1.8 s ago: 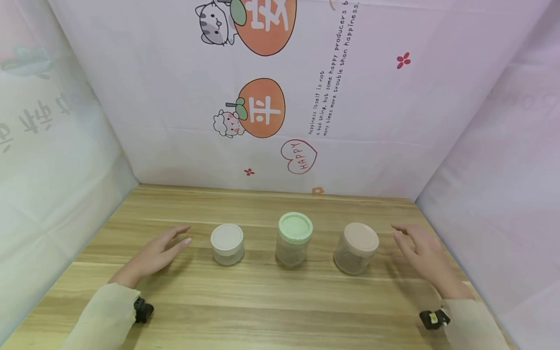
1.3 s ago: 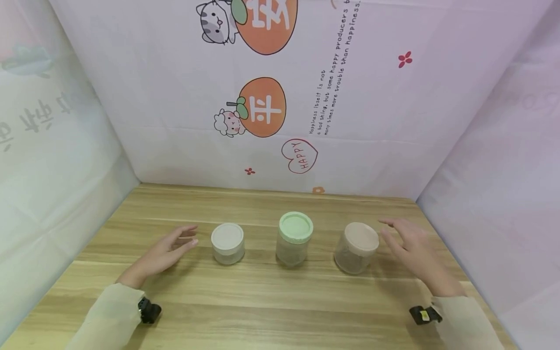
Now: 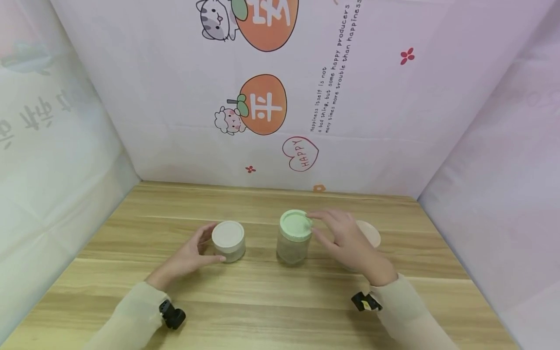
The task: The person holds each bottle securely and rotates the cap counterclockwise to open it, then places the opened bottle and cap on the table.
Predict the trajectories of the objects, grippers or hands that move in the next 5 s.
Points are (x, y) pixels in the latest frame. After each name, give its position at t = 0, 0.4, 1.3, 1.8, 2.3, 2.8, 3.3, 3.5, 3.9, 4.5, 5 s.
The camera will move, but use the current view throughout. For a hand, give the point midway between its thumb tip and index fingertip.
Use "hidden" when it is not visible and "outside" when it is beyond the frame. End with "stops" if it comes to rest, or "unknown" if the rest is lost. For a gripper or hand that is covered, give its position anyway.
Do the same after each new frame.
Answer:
right hand: (315, 224) (291, 228) (255, 237) (241, 243) (231, 237) stops

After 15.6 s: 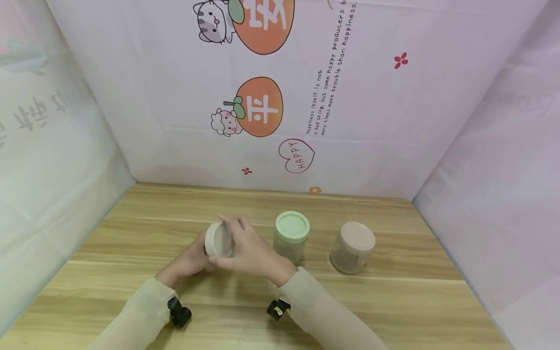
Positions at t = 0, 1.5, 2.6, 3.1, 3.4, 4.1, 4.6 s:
off-white round lid: (220, 240) (228, 274) (219, 293) stops
left hand: (230, 241) (227, 242) (230, 244) (230, 245) (230, 244) (228, 237) (232, 227)
right hand: (220, 236) (230, 270) (224, 290) (223, 290) (225, 291) (244, 268) (262, 247)

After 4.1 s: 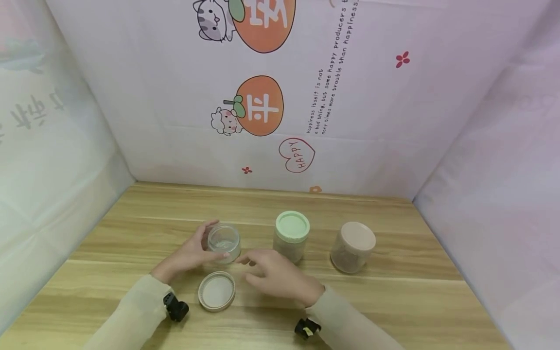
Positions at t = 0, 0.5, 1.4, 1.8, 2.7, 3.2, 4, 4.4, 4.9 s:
left hand: (228, 236) (232, 227) (275, 231) (289, 234) (298, 233) stops
right hand: (244, 268) (263, 248) (294, 224) (296, 222) (291, 225) (294, 224) (288, 224) (294, 223) (296, 228)

